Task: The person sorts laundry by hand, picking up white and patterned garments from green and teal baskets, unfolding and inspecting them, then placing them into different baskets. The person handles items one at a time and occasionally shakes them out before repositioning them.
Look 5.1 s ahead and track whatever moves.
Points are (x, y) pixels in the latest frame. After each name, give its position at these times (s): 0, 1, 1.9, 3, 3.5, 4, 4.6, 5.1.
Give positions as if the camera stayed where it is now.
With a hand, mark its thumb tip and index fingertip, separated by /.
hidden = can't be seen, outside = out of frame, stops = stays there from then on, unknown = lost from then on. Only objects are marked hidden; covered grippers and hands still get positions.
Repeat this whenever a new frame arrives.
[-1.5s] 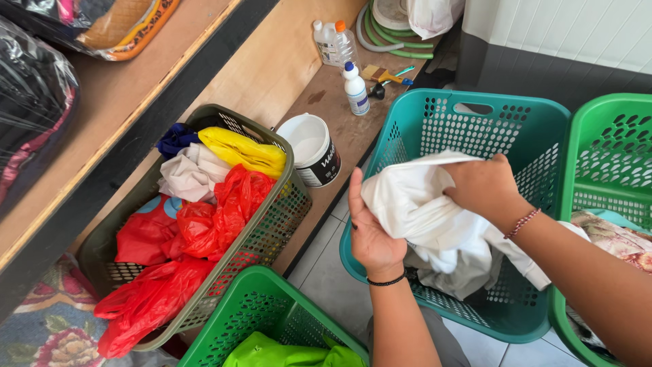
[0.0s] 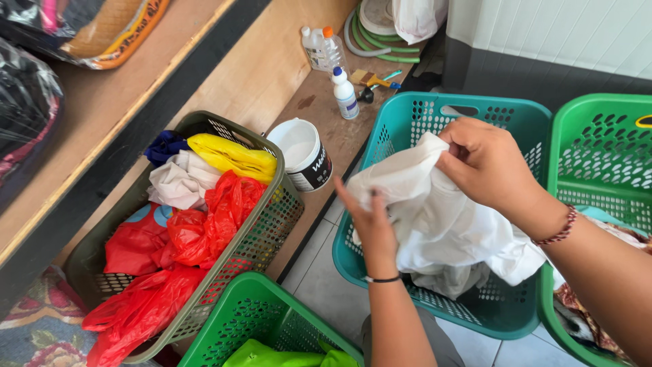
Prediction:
white T-shirt with blue print: (438, 219) (427, 236) (444, 227) (444, 227) (452, 233) (503, 257) (501, 259) (495, 245)
left hand: (377, 185)/(333, 174) (380, 190)/(387, 191) (447, 209)/(438, 200) (427, 194)/(423, 202) (432, 189)/(439, 194) (491, 232)/(495, 238) (471, 225)/(479, 231) (467, 217)/(468, 221)
right hand: (437, 157)/(443, 149) (419, 217)/(420, 213) (443, 184)/(442, 186) (453, 206)/(449, 197) (495, 242)/(485, 227) (525, 258)/(515, 240) (522, 258)/(527, 257) (529, 230)/(536, 229)

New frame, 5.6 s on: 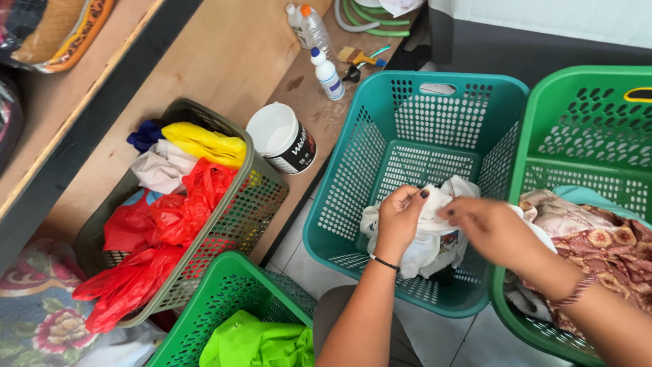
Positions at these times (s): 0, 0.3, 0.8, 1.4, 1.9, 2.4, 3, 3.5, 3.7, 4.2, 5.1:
white T-shirt with blue print: (430, 226) (448, 230) (436, 239) (430, 250) (437, 246) (450, 225) (449, 222) (453, 228) (453, 232) (460, 228) (517, 222)
left hand: (426, 195)/(427, 200) (450, 218)/(450, 220) (464, 314)/(461, 303) (511, 332)/(504, 318) (497, 300)/(486, 287) (461, 237)/(464, 224) (433, 229)/(443, 211) (437, 222)/(445, 209) (436, 223)/(447, 214) (456, 231)/(457, 213) (407, 203)/(409, 195)
right hand: (461, 216)/(451, 213) (450, 244)/(456, 250) (461, 250)/(461, 250) (455, 264)/(453, 260) (471, 244)/(471, 236) (466, 246)/(459, 234) (461, 253)/(465, 195) (462, 243)/(458, 226) (464, 241)/(468, 237) (479, 237)/(476, 228) outside

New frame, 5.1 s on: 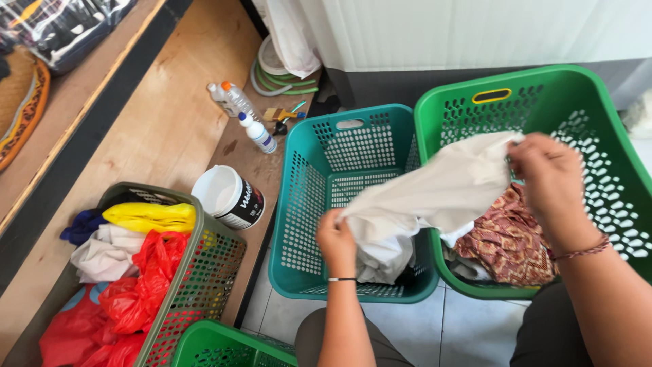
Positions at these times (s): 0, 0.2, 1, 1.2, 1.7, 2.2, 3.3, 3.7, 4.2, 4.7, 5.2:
white T-shirt with blue print: (423, 202) (421, 195) (409, 234) (407, 236) (404, 239) (405, 240) (420, 223) (408, 226) (396, 232) (391, 232) (397, 231)
left hand: (343, 219)/(343, 211) (323, 219)/(325, 209) (418, 233)/(421, 226) (400, 230)/(407, 224) (370, 221)/(379, 215) (381, 224)/(391, 222) (407, 237)/(402, 226) (382, 227)/(379, 220) (385, 225)/(393, 221) (369, 222)/(376, 215) (384, 225)/(391, 224)
right hand: (516, 148)/(512, 163) (561, 138)/(549, 150) (421, 225)/(420, 221) (421, 230)/(417, 216) (429, 212)/(431, 206) (417, 240)/(411, 234) (462, 187)/(459, 188) (458, 186)/(457, 183) (414, 229)/(406, 221) (418, 225)/(409, 214) (409, 240)/(409, 232)

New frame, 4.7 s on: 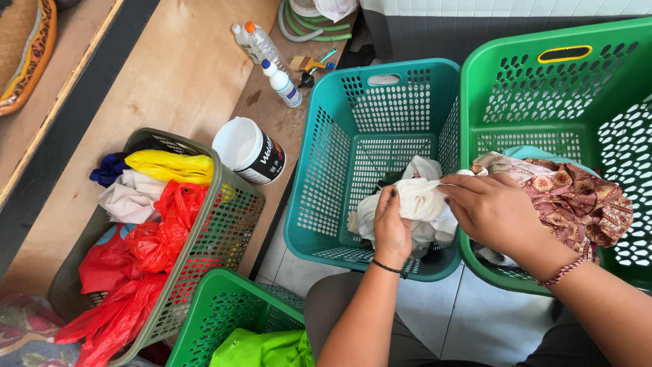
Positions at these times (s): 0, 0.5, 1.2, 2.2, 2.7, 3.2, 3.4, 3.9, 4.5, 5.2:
white T-shirt with blue print: (420, 206) (426, 205) (427, 206) (430, 207) (433, 207) (438, 202) (438, 203) (457, 184) (428, 200) (426, 212)
left hand: (395, 192)/(405, 185) (412, 197)/(419, 197) (402, 196)/(406, 187) (418, 199)/(419, 193) (430, 207)/(431, 201) (443, 226)/(431, 190) (444, 221)/(439, 212) (411, 205)/(405, 189) (418, 205)/(419, 199) (409, 201)/(409, 190)
right hand: (452, 202)/(444, 189) (438, 216)/(439, 207) (447, 203)/(443, 196) (445, 212)/(442, 204) (448, 226)/(453, 216) (455, 204)/(456, 201) (461, 203)/(458, 202) (537, 142)/(549, 137) (446, 219)/(435, 206) (451, 213)/(446, 192)

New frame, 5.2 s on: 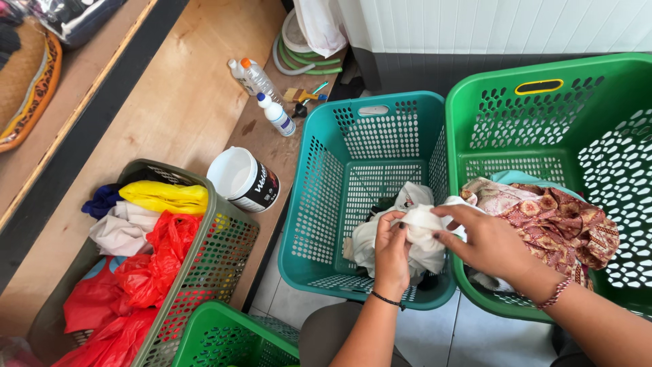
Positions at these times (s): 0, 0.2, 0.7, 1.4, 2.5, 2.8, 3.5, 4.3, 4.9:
white T-shirt with blue print: (420, 232) (424, 234) (423, 236) (426, 236) (451, 224) (479, 215) (459, 225) (490, 204) (450, 237)
left hand: (402, 222)/(402, 212) (409, 227)/(408, 214) (401, 224)/(399, 209) (449, 253)/(431, 212) (436, 249)/(428, 231) (412, 241)/(409, 226) (470, 217)/(463, 200) (374, 219)/(382, 224) (394, 194)/(400, 191)
right hand: (443, 233)/(438, 213) (444, 231)/(441, 225) (449, 219)/(441, 215) (452, 239)/(446, 230) (509, 188)/(511, 184) (567, 195)/(571, 189) (466, 239)/(464, 214) (590, 144)/(582, 133) (472, 197)/(465, 208)

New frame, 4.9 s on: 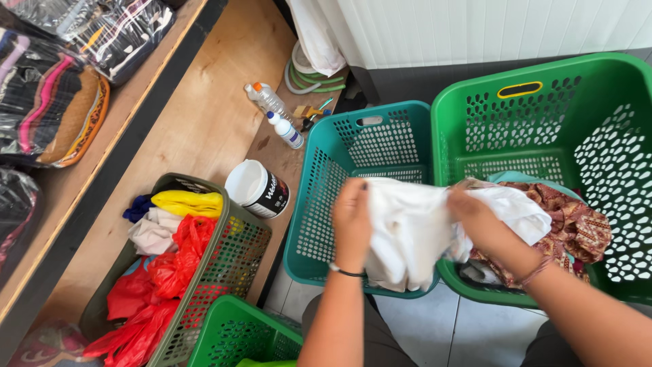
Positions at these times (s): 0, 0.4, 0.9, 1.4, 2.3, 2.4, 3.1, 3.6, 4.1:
white T-shirt with blue print: (423, 226) (421, 220) (418, 229) (407, 234) (457, 236) (453, 238) (421, 239) (419, 252) (432, 258)
left hand: (365, 187)/(372, 184) (326, 177)/(330, 175) (311, 175)/(323, 178) (313, 202)/(317, 202) (410, 224)/(413, 217) (410, 225)/(413, 219) (337, 211)/(347, 209) (343, 221)/(352, 231) (404, 245)/(402, 223)
right hand: (448, 193)/(443, 203) (499, 185)/(496, 170) (502, 279)/(485, 264) (478, 186)/(475, 173) (531, 222)/(523, 205) (521, 231)/(508, 211) (451, 339)/(441, 304) (439, 240)/(432, 204) (410, 240)/(407, 228)

